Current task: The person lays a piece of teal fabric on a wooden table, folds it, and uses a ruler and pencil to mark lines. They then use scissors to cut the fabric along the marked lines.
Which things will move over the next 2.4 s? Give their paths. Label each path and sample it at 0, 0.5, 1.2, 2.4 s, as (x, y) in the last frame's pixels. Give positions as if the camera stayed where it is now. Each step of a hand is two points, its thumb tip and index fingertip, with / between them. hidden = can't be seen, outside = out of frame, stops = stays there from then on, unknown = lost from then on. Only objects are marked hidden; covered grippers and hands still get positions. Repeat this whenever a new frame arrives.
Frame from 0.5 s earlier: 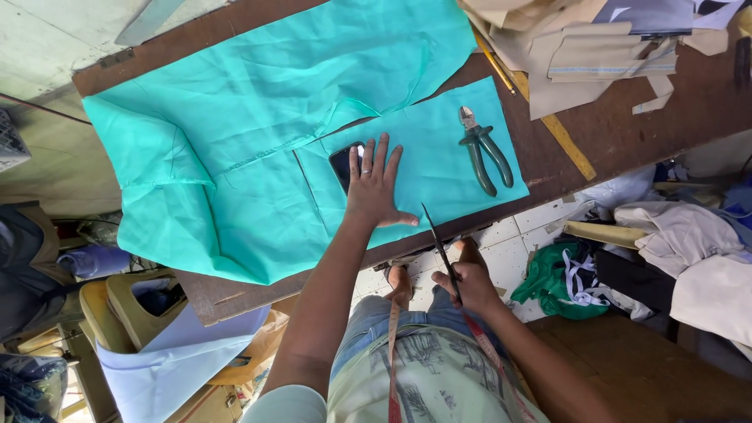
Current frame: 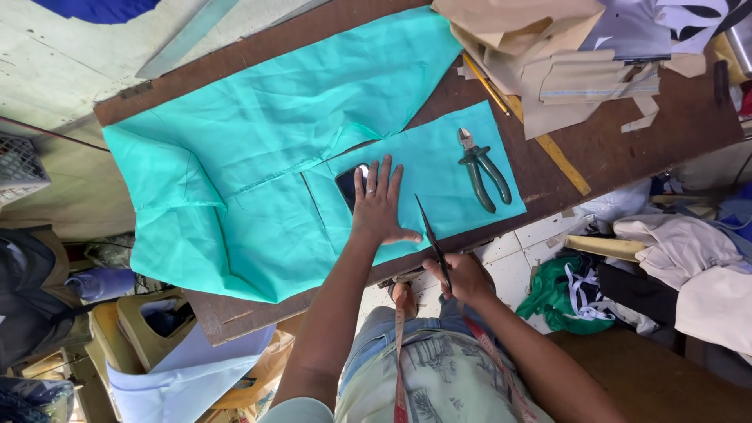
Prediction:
black scissors: (435, 246) (426, 224) (417, 199) (544, 153)
left hand: (425, 240)/(402, 167) (428, 242)/(398, 166) (425, 240)/(397, 166) (387, 189)/(335, 177)
right hand: (423, 264)/(441, 285) (412, 237)/(430, 258) (403, 210)/(418, 231) (542, 179)/(556, 168)

